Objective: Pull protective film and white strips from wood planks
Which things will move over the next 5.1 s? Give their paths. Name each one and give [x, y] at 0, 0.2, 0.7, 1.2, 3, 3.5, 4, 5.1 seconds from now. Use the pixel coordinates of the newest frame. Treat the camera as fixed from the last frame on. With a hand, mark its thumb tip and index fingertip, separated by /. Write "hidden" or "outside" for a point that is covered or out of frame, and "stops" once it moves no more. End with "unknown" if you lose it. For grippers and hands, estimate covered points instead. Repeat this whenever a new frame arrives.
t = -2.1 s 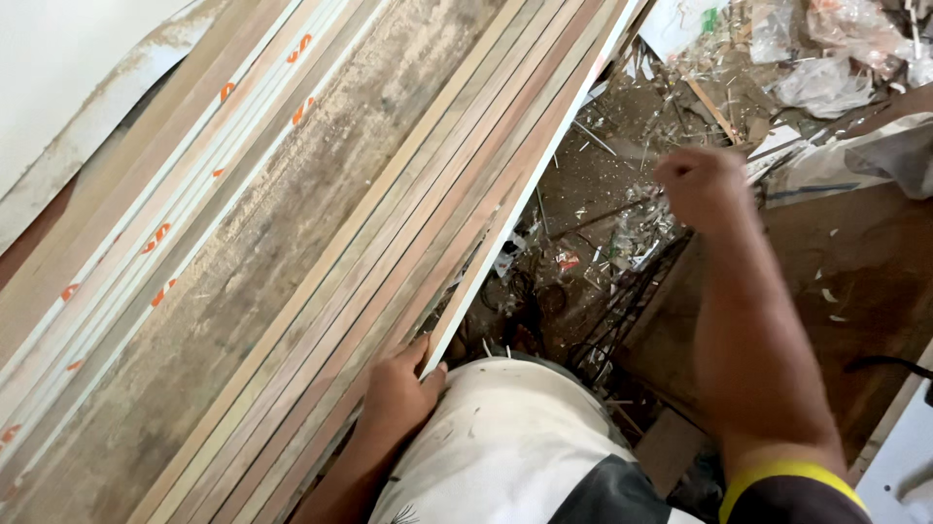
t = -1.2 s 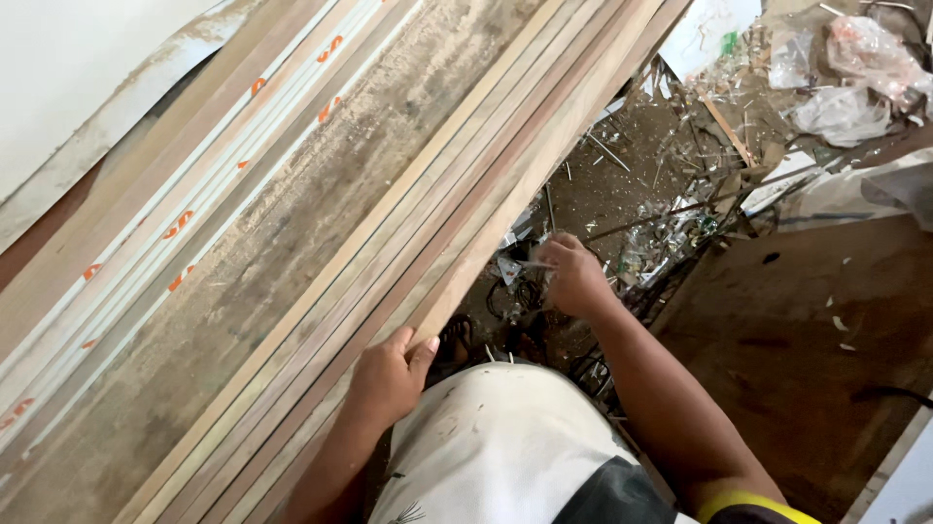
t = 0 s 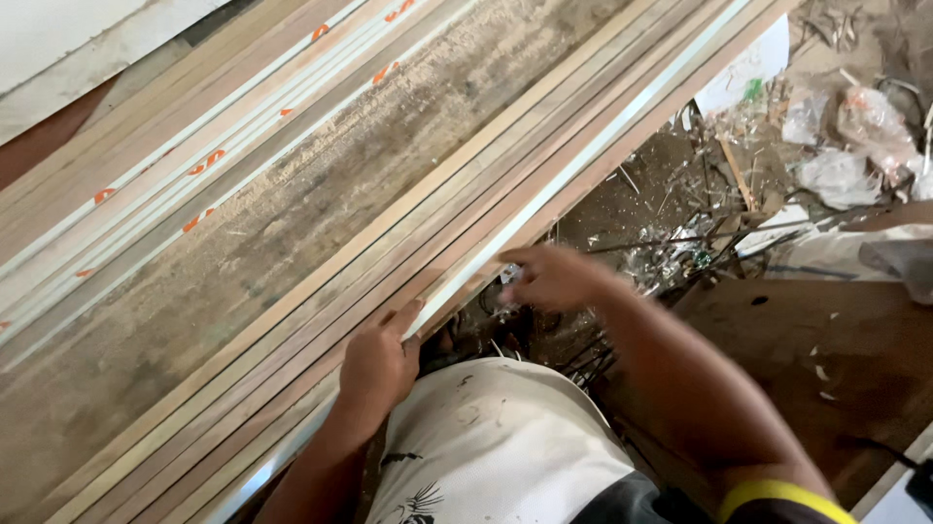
long wood plank with white laminated face: [503, 237] [490, 243] [478, 260] [475, 271] [446, 225] [446, 225] [446, 225] [498, 209]
clear protective film strip: hidden hidden [462, 257] [472, 275] [699, 165] [732, 328] [648, 244] hidden
left hand: [417, 336]/[424, 301] [410, 332]/[419, 301] [416, 339]/[428, 303] [422, 343]/[431, 309] [400, 333]/[400, 314] unknown
right hand: [501, 291]/[492, 259] [484, 287]/[491, 304] [461, 259]/[469, 269] [472, 288]/[467, 274] [746, 249]/[747, 223] [749, 362]/[755, 361] [663, 279]/[663, 272] [526, 210]/[533, 225]

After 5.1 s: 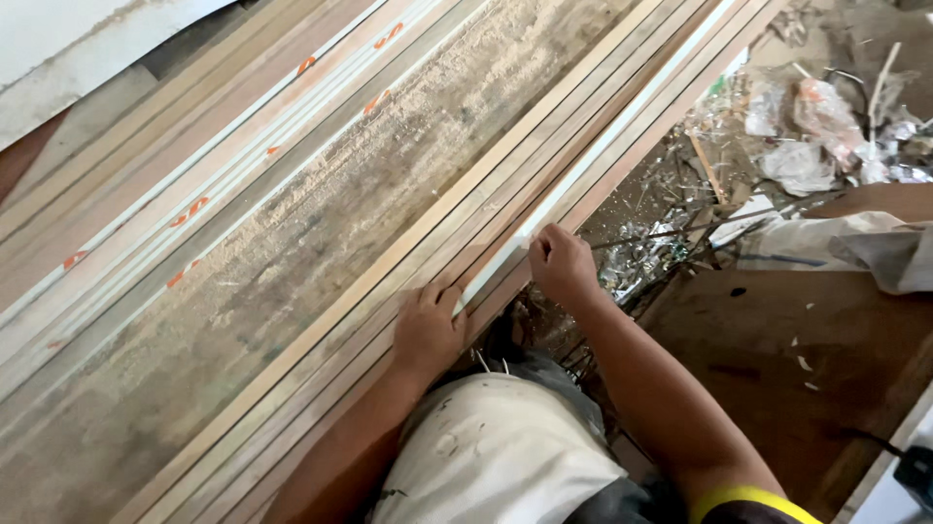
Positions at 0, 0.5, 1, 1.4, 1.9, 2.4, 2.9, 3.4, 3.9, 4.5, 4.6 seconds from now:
long wood plank with white laminated face: [513, 247] [564, 204] [580, 176] [616, 139] [576, 178] [549, 208] [570, 189] [575, 181] stops
left hand: [464, 312]/[459, 288] [480, 307]/[469, 293] [476, 311]/[463, 295] [475, 308]/[462, 297] [446, 327]/[444, 327] [489, 290]/[476, 269] [493, 287]/[482, 272] [516, 238]/[512, 232] [506, 241]/[505, 233] [520, 229]/[504, 235] [514, 235]/[504, 239]
right hand: [535, 241]/[543, 257] [534, 244]/[531, 235] [541, 235]/[520, 234] [549, 215]/[542, 219] [703, 111]/[692, 106] [580, 237]/[577, 223] [521, 238]/[522, 242] [518, 228]/[521, 232] [519, 244]/[519, 224] [520, 224]/[522, 227] [519, 221]/[522, 226]

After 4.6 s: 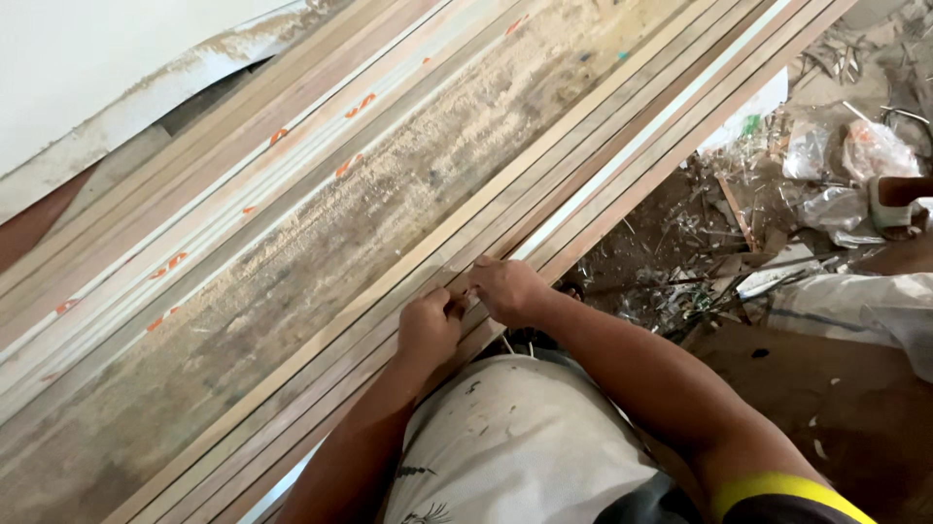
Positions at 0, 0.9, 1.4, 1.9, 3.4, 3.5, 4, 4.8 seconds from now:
long wood plank with white laminated face: [529, 245] [505, 269] [515, 262] [536, 245] [470, 302] [469, 303] [471, 302] [494, 278]
left hand: [464, 301]/[456, 303] [477, 308]/[467, 294] [494, 286]/[480, 286] [475, 297]/[473, 301] [468, 312]/[458, 304] stops
right hand: [471, 286]/[476, 290] [509, 249]/[506, 255] [538, 301]/[538, 297] [503, 291]/[499, 288] [484, 293]/[494, 289] [485, 292]/[492, 291] [493, 288]/[496, 288] [534, 251]/[538, 230]

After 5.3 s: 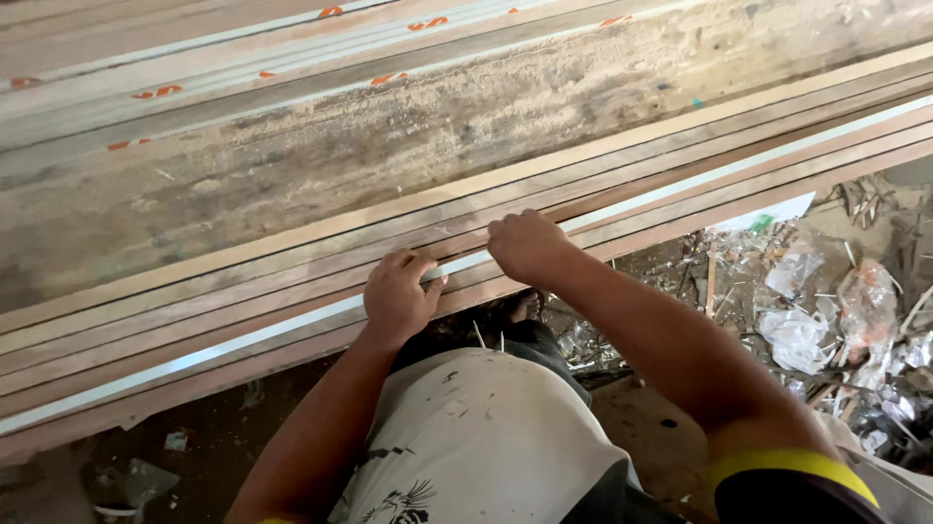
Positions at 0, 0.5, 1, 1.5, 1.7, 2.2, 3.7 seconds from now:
long wood plank with white laminated face: [469, 262] [466, 264] [487, 258] [500, 254] [506, 248] [554, 231] [603, 238]
left hand: [440, 279]/[432, 266] [442, 280]/[434, 270] [490, 249]/[491, 244] [494, 240]/[487, 243] [498, 255]/[489, 239] [498, 260]/[493, 244] [515, 275]/[508, 270]
right hand: [503, 251]/[507, 253] [501, 247]/[508, 251] [503, 243]/[501, 251] [503, 251]/[503, 249] [528, 227]/[529, 236] [659, 179]/[648, 185] [729, 292]/[711, 310]

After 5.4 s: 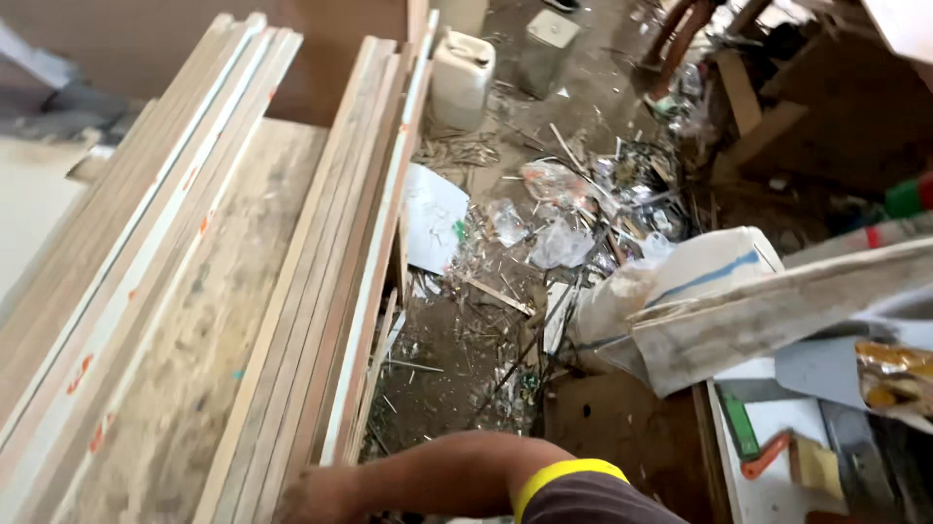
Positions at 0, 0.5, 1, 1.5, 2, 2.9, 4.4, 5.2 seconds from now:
long wood plank with white laminated face: hidden hidden [325, 455] [327, 460] [321, 484] [323, 487] [318, 493] [331, 455]
right hand: outside [279, 504]/[281, 496] [310, 345]/[296, 355] [369, 320]/[368, 327] [339, 374]/[320, 348] [322, 353]/[325, 361] [311, 342]/[331, 354] [346, 153]/[351, 166]

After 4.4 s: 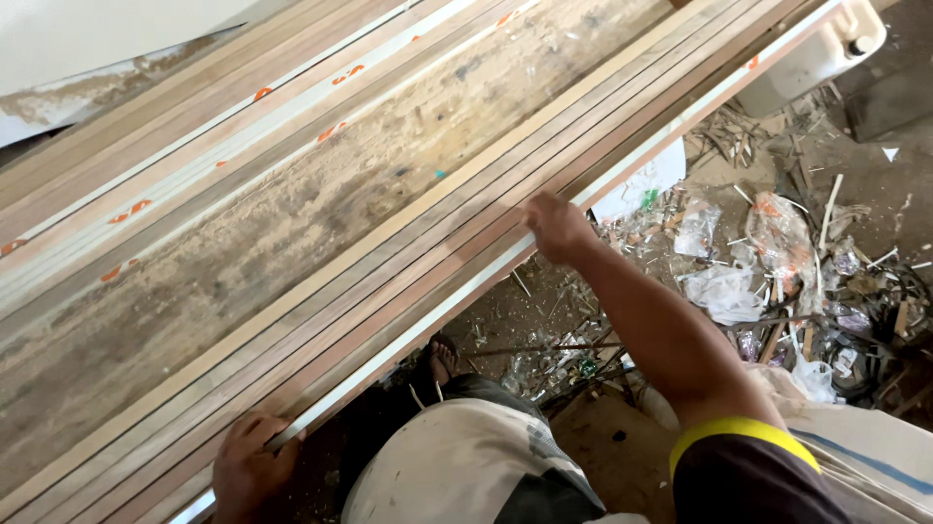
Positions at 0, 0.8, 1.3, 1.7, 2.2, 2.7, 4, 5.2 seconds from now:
long wood plank with white laminated face: [430, 320] [450, 300] [448, 307] [390, 351] [327, 414] [259, 488] outside outside
left hand: [298, 429]/[292, 434] [299, 435]/[293, 434] [286, 443]/[284, 414] [292, 420]/[287, 417] [289, 433]/[300, 428] outside/[222, 519] outside outside
right hand: [525, 210]/[534, 235] [732, 62]/[719, 79] [634, 231]/[657, 218] [559, 381]/[567, 383] [383, 442]/[396, 416] [309, 439]/[312, 438] outside outside

